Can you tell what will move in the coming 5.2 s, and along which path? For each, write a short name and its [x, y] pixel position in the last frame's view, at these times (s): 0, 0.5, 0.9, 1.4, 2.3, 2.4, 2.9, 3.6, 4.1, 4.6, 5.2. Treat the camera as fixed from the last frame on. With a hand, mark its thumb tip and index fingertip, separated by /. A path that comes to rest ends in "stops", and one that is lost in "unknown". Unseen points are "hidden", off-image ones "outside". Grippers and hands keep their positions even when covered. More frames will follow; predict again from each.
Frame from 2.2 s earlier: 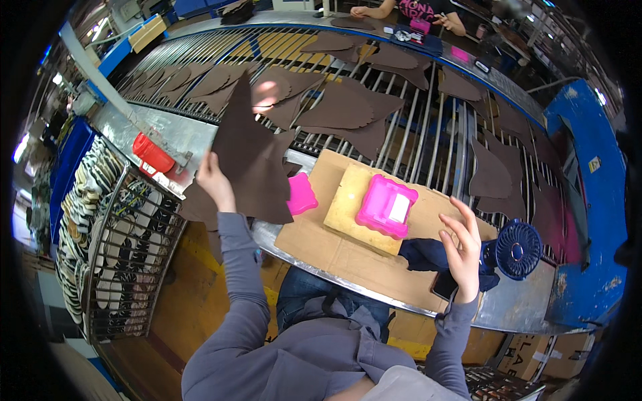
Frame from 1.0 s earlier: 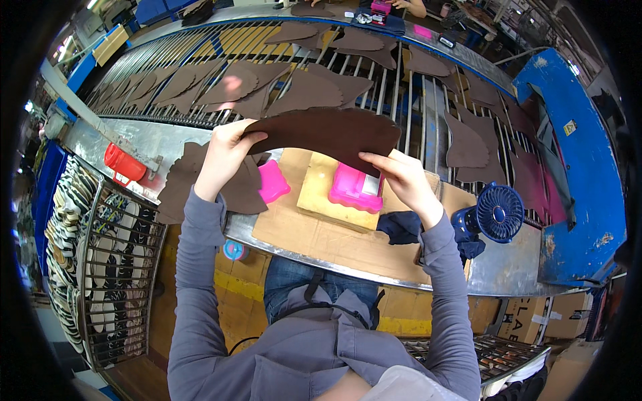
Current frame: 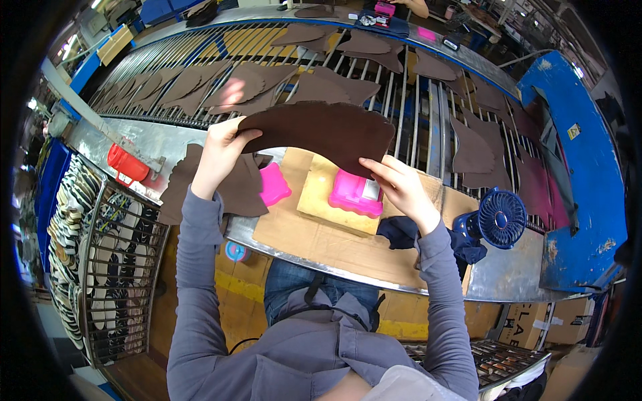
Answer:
brown scalloped leather piece: [319, 130] [319, 131] [323, 134] [263, 93] [218, 135] [223, 133] [323, 113] [319, 135] [330, 144] [380, 176] [428, 205]
left hand: [255, 133]/[260, 124] [261, 136]/[264, 128] [265, 136]/[268, 128] [219, 133]/[210, 141] [197, 178]/[191, 177] [199, 178]/[193, 177] [265, 149]/[266, 137] [258, 144]/[261, 134] [271, 144]/[276, 136] [316, 154]/[338, 147] [382, 177]/[404, 176]
right hand: [377, 178]/[363, 161] [379, 183]/[364, 163] [381, 186]/[367, 165] [395, 160]/[388, 138] [390, 179]/[381, 169] [391, 179]/[381, 169] [405, 173]/[401, 148] [375, 179]/[360, 163] [387, 186]/[373, 172] [412, 207]/[405, 198] [448, 233]/[446, 226]

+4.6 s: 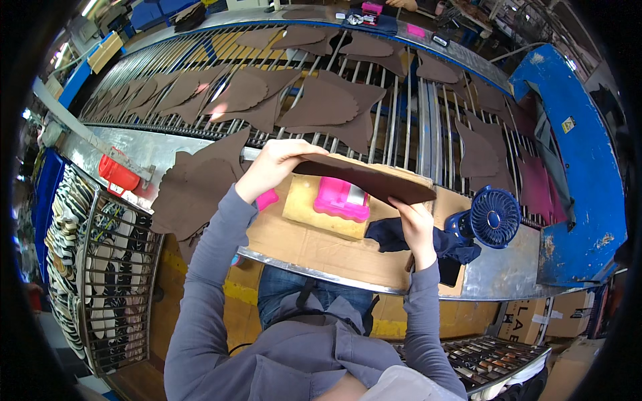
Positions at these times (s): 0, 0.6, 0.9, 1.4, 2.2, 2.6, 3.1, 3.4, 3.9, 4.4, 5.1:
brown scalloped leather piece: [366, 178] [417, 206] [450, 235] [449, 133] [411, 75] [443, 107] [434, 135] [433, 134] [415, 126] [433, 133] [443, 135]
brown scalloped leather piece: hidden hidden hidden hidden hidden hidden hidden hidden [204, 182] [205, 190] [217, 196]
left hand: [299, 159]/[321, 151] [367, 180]/[390, 178] [401, 193]/[425, 195] [393, 140]/[401, 125] [355, 110]/[359, 87] [254, 120]/[255, 103] [177, 166]/[177, 156] [180, 166]/[178, 156] [229, 200]/[207, 187] [185, 219]/[166, 209] [202, 211]/[173, 214]
right hand: [401, 209]/[393, 200] [439, 233]/[437, 227] [467, 254]/[472, 245] [497, 186]/[514, 145] [432, 41]/[421, 25] [424, 89]/[422, 88] [404, 115]/[404, 114] [404, 115]/[398, 110] [420, 121]/[419, 106] [424, 153]/[424, 144] [432, 160]/[429, 142]

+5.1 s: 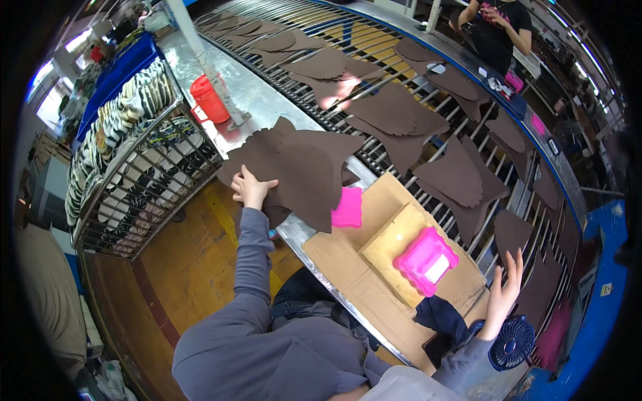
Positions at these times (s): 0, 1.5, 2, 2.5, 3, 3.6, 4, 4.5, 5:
brown scalloped leather piece: [296, 178] [440, 211] [449, 231] [461, 289] [477, 321] [533, 299] [546, 203] [517, 241] [495, 246]
stack of brown leather pieces: [459, 178] [459, 178] [459, 178] [459, 178] [459, 178] [459, 178] [459, 178] [466, 195] [458, 192]
left hand: [275, 184]/[244, 168] [369, 169]/[376, 155] [387, 186]/[395, 176] [431, 240]/[450, 247] [458, 275]/[475, 287] [482, 221]/[501, 222] [455, 168]/[458, 156] [451, 180]/[443, 172] [457, 191]/[452, 180]
right hand: [501, 270]/[508, 253] [443, 260]/[441, 246] [449, 279]/[447, 266] [449, 308]/[452, 300] [470, 348]/[473, 343] [534, 313]/[559, 300] [562, 212]/[568, 192] [530, 254]/[535, 241] [526, 261]/[528, 259]

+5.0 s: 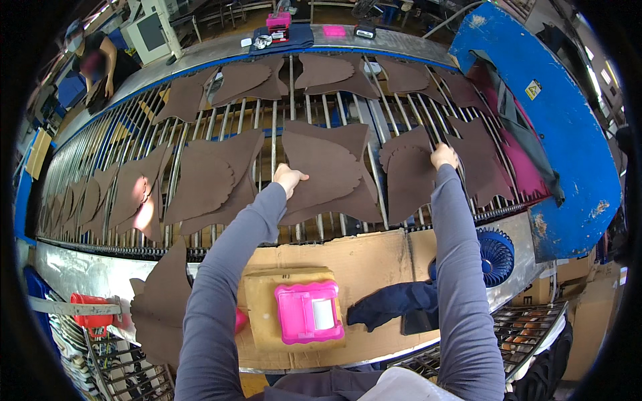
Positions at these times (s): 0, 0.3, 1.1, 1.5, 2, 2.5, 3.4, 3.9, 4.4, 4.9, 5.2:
brown scalloped leather piece: [411, 178] [452, 178] stops
stack of brown leather pieces: [328, 172] [348, 171] [155, 300] hidden hidden hidden hidden hidden hidden hidden hidden
brown scalloped leather piece: hidden hidden hidden [192, 297] [145, 308] [229, 285] [270, 304] [367, 305] [436, 316] [440, 177] [438, 110]
left hand: [326, 172]/[316, 164] [331, 173]/[323, 164] [172, 274]/[161, 258] [177, 316]/[173, 318] [139, 338]/[140, 321] [188, 310]/[178, 298] [211, 296]/[205, 289] [297, 301]/[300, 291] [371, 303]/[380, 295] [240, 224]/[230, 182] [159, 264]/[151, 250]
right hand: [456, 161]/[457, 156] [374, 157]/[383, 159] [253, 188]/[235, 147] [331, 284]/[309, 255] [271, 357]/[241, 360] [325, 306]/[299, 303] [361, 314]/[330, 312] [408, 304]/[403, 304] [475, 319]/[476, 320] [495, 190]/[499, 176] [448, 149]/[453, 142]

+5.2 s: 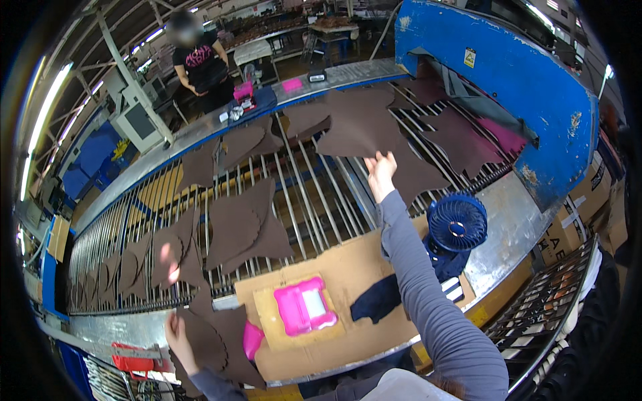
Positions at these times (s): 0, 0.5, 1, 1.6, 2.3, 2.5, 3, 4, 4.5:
brown scalloped leather piece: [359, 125] [392, 154] [385, 156] stops
brown scalloped leather piece: hidden [203, 338] [205, 337] [203, 343] [184, 351] [158, 388] [167, 363] [238, 320] [315, 314]
left hand: [182, 322]/[173, 313] [217, 350]/[198, 343] [213, 353]/[186, 356] [214, 355]/[202, 368] [179, 346]/[171, 345] [167, 343]/[160, 335] [210, 365]/[180, 338] [218, 324]/[213, 315] [264, 310]/[273, 294]
right hand: [381, 152]/[385, 144] [396, 167]/[405, 167] [380, 178]/[376, 161] [392, 239]/[386, 222] [360, 262]/[350, 240] [295, 308]/[261, 313] [279, 289]/[263, 265] [325, 293]/[306, 293] [374, 284]/[362, 283]

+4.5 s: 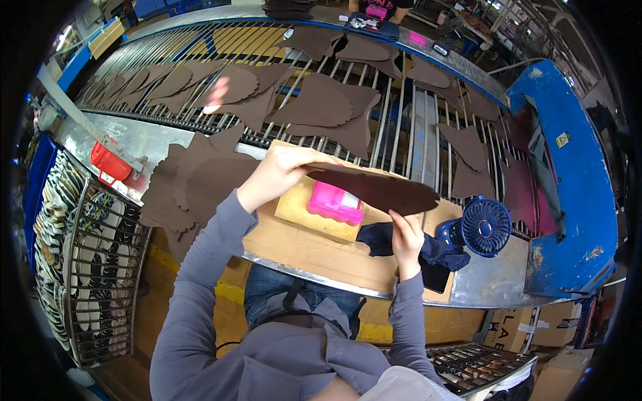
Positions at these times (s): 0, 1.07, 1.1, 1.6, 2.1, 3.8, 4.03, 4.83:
brown scalloped leather piece: [376, 190] [450, 166] [440, 156] [460, 154] stops
stack of brown leather pieces: [326, 108] [326, 108] [326, 108] [326, 108] [326, 108] [344, 116] [332, 92] [212, 210]
brown scalloped leather piece: hidden hidden hidden [206, 186] [206, 191] [232, 186] [226, 186] [197, 176]
left hand: [305, 168]/[328, 159] [391, 144]/[400, 119] [376, 131]/[383, 104] [196, 178]/[193, 169] [206, 195]/[187, 181] [212, 186]/[210, 178] [219, 185]/[219, 176] [169, 209]/[163, 202]
right hand: [396, 220]/[392, 211] [464, 211]/[477, 195] [459, 200]/[470, 182] [454, 180]/[466, 179] [446, 162]/[461, 158] [367, 122]/[373, 116] [365, 101]/[367, 92] [244, 158]/[239, 151]

